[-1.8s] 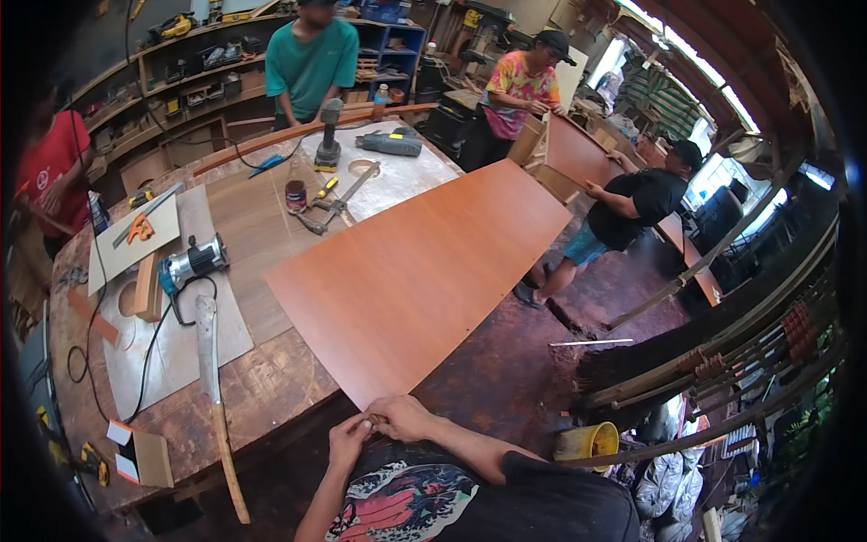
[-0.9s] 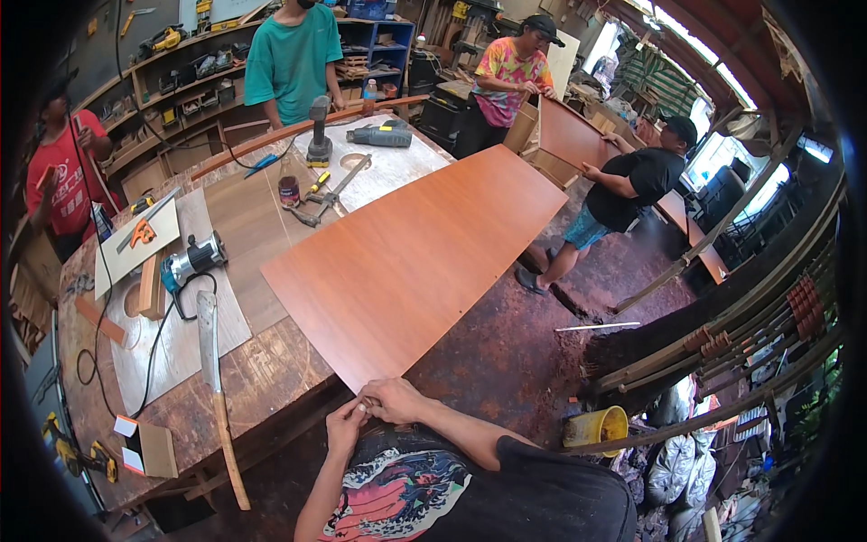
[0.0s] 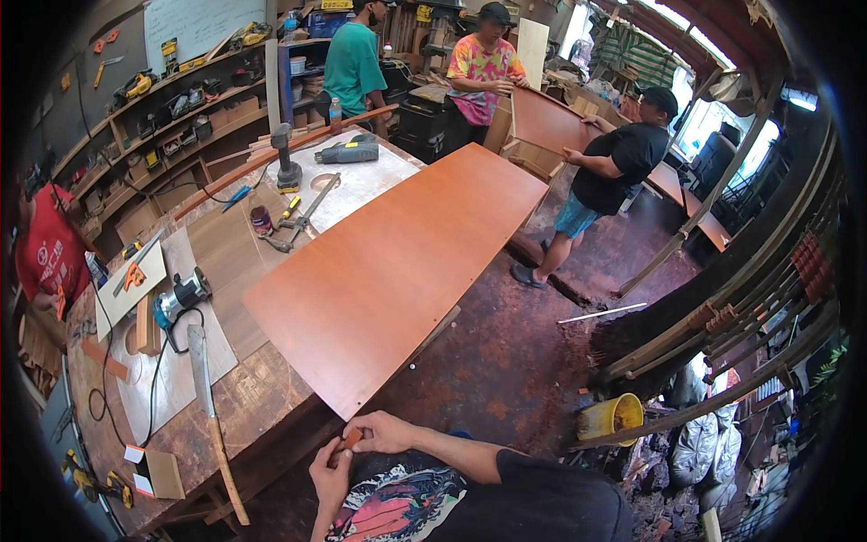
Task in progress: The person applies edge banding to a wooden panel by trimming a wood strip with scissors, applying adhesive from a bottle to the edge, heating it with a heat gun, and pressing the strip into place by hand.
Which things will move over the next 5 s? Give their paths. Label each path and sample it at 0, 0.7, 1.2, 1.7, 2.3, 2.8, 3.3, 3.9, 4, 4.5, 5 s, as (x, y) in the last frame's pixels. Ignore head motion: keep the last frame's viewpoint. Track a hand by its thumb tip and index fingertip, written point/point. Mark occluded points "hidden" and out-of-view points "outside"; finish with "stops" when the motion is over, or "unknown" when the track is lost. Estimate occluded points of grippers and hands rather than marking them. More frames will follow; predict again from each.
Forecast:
short brown edge banding strip: (349, 440) (537, 359) (575, 300) (571, 217) (561, 187) (492, 212) (474, 208) stops
left hand: (347, 449)/(340, 437) (504, 381)/(501, 371) (551, 316)/(550, 310) (555, 233)/(552, 231) (544, 209)/(540, 210) (478, 230)/(470, 234) (463, 228)/(456, 230) stops
right hand: (354, 446)/(346, 433) (510, 384)/(499, 374) (551, 327)/(544, 319) (556, 245)/(552, 239) (553, 212)/(543, 203) (546, 175)/(541, 168) (537, 177)/(532, 171) stops

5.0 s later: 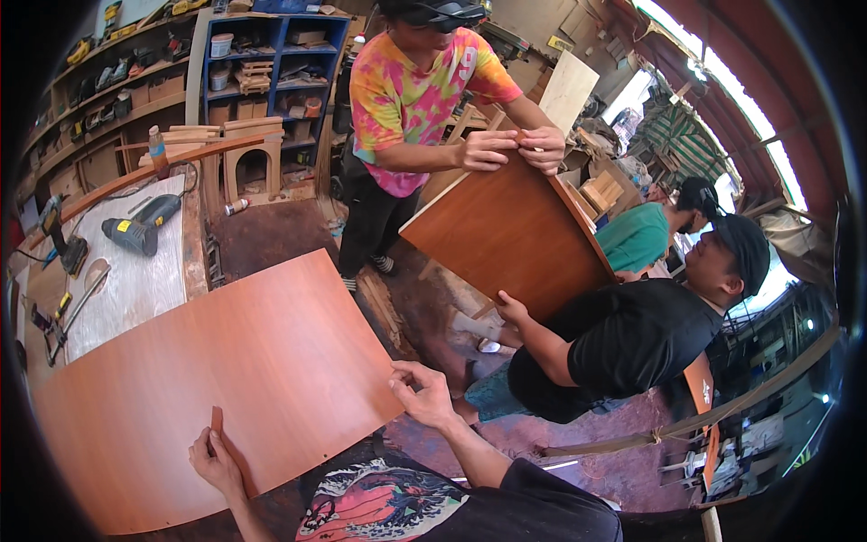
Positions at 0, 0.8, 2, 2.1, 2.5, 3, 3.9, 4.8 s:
left hand: (211, 431)/(206, 428) (211, 431)/(206, 427) (208, 434)/(202, 430) (207, 436)/(202, 432) (198, 418)/(185, 413) (402, 218)/(406, 198) (493, 158)/(510, 147) (495, 156)/(506, 149)
right hand: (394, 379)/(393, 363) (399, 360)/(395, 341) (440, 255)/(436, 234) (478, 210)/(480, 198) (511, 160)/(523, 132) (491, 156)/(497, 134) (505, 162)/(514, 147) (499, 160)/(510, 146)

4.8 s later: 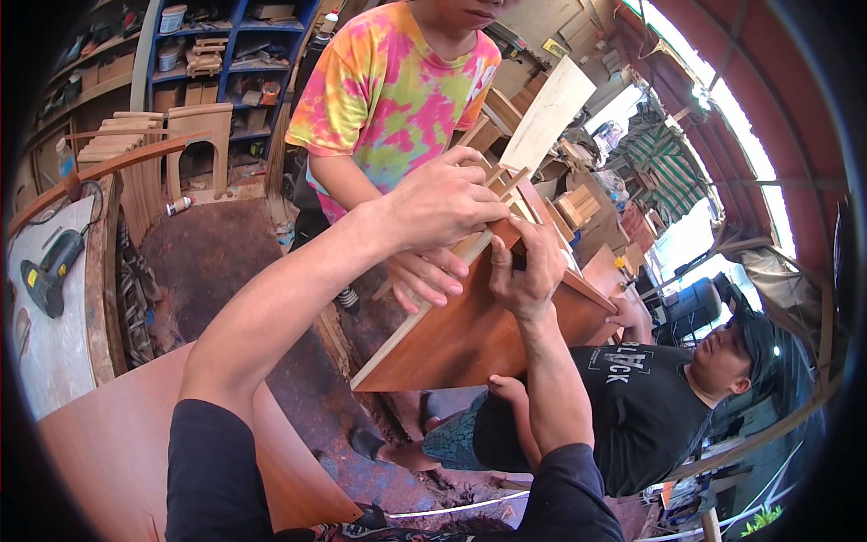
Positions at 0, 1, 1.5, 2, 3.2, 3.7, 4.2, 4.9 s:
left hand: (484, 219)/(504, 210) (474, 217)/(493, 207) (475, 219)/(495, 210) (471, 220)/(482, 204) (468, 222)/(475, 207) (467, 257)/(483, 212) (481, 224)/(491, 203) (474, 248)/(497, 221)

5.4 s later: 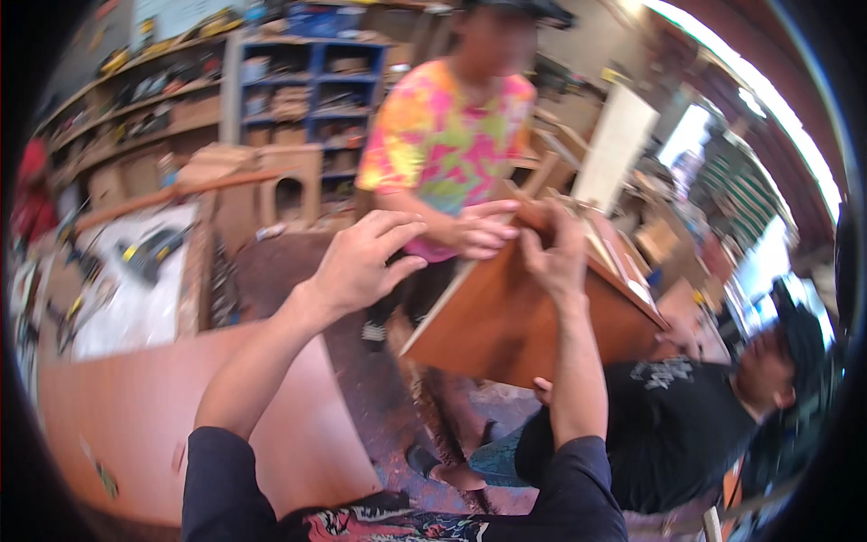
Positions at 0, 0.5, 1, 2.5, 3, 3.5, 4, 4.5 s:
left hand: (421, 263)/(425, 229) (249, 518)/(244, 510) unknown
right hand: (531, 228)/(546, 201) (432, 342)/(431, 332) (202, 444)/(199, 437) unknown

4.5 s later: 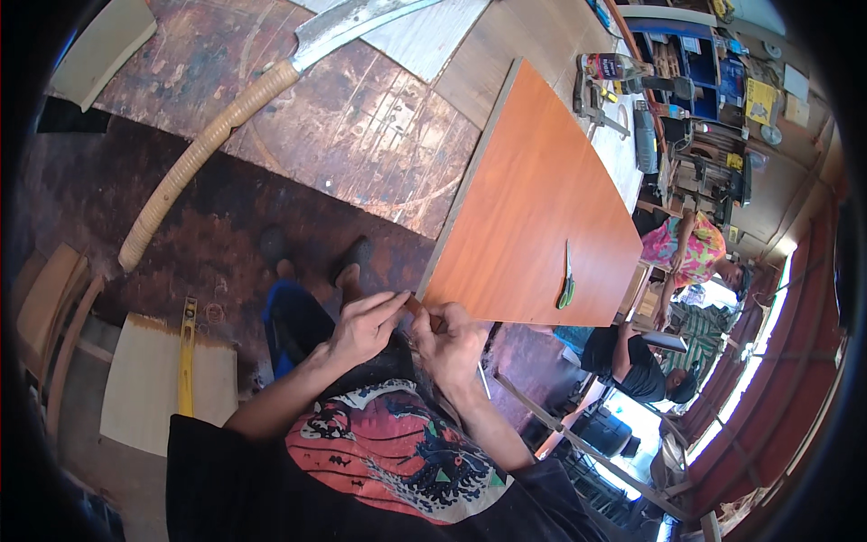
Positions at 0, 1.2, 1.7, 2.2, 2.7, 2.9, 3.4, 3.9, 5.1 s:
short brown edge banding strip: (416, 308) (423, 313) (421, 318) (413, 314) (386, 287) (387, 284) (418, 298) stops
green and black handled scissors: (566, 279) (566, 279) (556, 272) (551, 267) (549, 266) (554, 268) (423, 350) (408, 350) (409, 326)
left hand: (397, 307)/(404, 289) (401, 312)/(405, 295) (392, 309)/(392, 287) (375, 292)/(378, 269) (351, 263)/(350, 250) (354, 257)/(354, 244) (382, 264)/(380, 257) (399, 272)/(399, 267) (406, 278)/(409, 272)
right hand: (421, 308)/(429, 312) (496, 303)/(498, 298) (560, 289)/(567, 278) (553, 289)/(557, 279) (557, 285)/(561, 281) (558, 288)/(566, 282) (424, 380)/(437, 362) (389, 383)/(425, 361) (396, 352)/(423, 329)

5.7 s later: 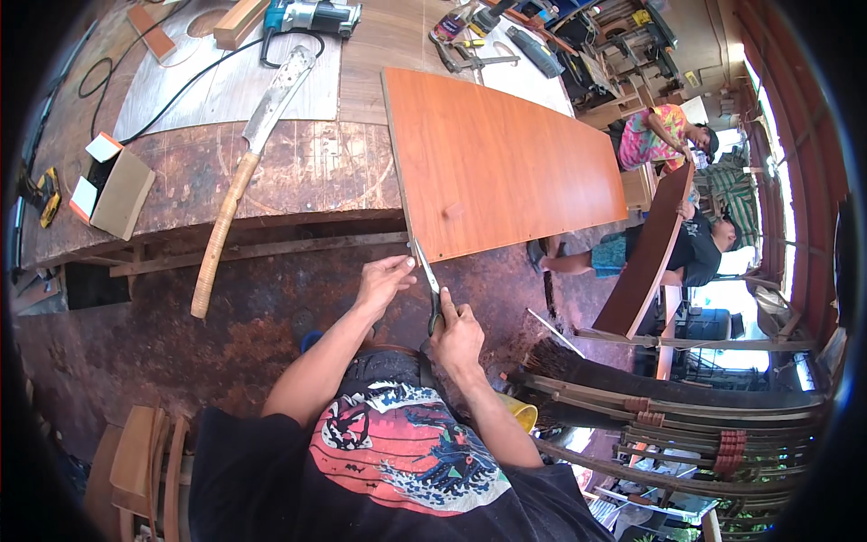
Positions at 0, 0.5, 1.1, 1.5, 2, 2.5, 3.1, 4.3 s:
short brown edge banding strip: (412, 257) (405, 264) (428, 270) (447, 274) (417, 286) (325, 298) (280, 304) (403, 308)
green and black handled scissors: (432, 286) (478, 204) (471, 194) (487, 201) stops
left hand: (412, 257)/(411, 256) (404, 256)/(404, 257) (386, 259)/(385, 258) (430, 279)/(413, 267) (403, 282)/(401, 277) (316, 305)/(312, 304) (284, 312)/(281, 298) (409, 312)/(398, 317)
right hand: (441, 317)/(445, 288) (489, 223)/(492, 213) (480, 217)/(484, 200) (465, 280)/(461, 253) (423, 293)/(412, 278) (334, 294)/(326, 290) (298, 292)/(290, 290) (409, 294)/(400, 298)

